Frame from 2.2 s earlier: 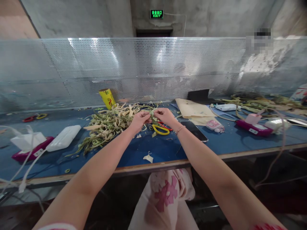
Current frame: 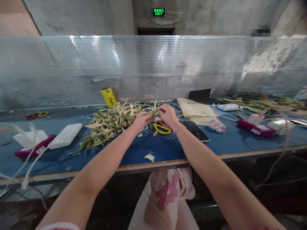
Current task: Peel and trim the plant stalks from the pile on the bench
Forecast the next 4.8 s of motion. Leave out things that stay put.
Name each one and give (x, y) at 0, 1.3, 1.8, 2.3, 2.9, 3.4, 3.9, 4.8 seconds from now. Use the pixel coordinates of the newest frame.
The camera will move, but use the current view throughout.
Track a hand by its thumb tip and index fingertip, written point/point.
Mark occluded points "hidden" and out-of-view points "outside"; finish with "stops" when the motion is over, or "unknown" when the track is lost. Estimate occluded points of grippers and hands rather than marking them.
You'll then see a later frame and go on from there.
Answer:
left hand: (153, 115)/(151, 116) (146, 111)/(144, 112) (147, 110)/(148, 111) (148, 111)/(148, 112) (147, 111)/(147, 113) (147, 109)/(147, 112) (148, 110)/(148, 113) (151, 113)/(151, 114)
right hand: (158, 110)/(157, 113) (156, 114)/(152, 114) (155, 115)/(151, 115) (155, 115)/(150, 115) (151, 116)/(152, 118) (150, 115)/(150, 119) (152, 113)/(155, 119) (155, 111)/(156, 114)

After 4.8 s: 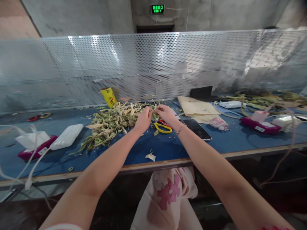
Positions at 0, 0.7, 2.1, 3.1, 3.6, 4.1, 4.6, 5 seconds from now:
right hand: (155, 110)/(157, 113) (155, 108)/(156, 110) (154, 111)/(153, 112) (152, 114)/(150, 115) (157, 109)/(157, 110) (157, 108)/(158, 110) (155, 110)/(156, 111) (155, 110)/(156, 112)

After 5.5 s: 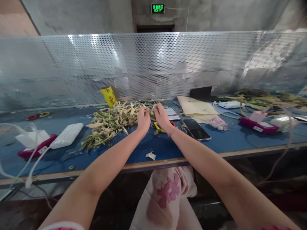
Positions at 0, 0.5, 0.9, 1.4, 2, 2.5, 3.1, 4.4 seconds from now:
left hand: (148, 108)/(147, 114) (145, 106)/(146, 112) (150, 106)/(148, 112) (150, 109)/(152, 111) (154, 114)/(154, 113) (153, 113)/(154, 112) (155, 114)/(153, 115) (155, 115)/(150, 116)

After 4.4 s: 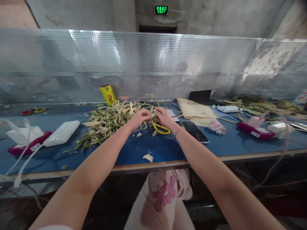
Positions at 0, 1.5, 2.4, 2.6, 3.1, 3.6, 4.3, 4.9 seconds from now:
left hand: (154, 116)/(149, 117) (151, 115)/(149, 112) (153, 114)/(150, 113) (152, 115)/(150, 113) (148, 111)/(146, 111) (148, 110)/(145, 109) (152, 115)/(150, 113) (153, 117)/(152, 115)

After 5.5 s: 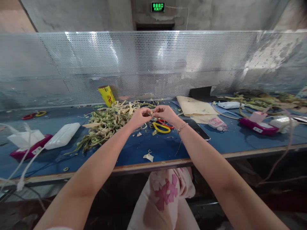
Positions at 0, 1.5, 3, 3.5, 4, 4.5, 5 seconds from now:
left hand: (154, 117)/(152, 116) (153, 111)/(151, 114) (150, 113)/(151, 111) (151, 111)/(150, 111) (152, 111)/(151, 110) (152, 111)/(151, 112) (151, 110)/(148, 111)
right hand: (152, 115)/(154, 114) (156, 104)/(155, 105) (151, 110)/(151, 109) (153, 107)/(154, 107) (152, 109)/(154, 108) (151, 109)/(151, 109) (151, 110)/(151, 106)

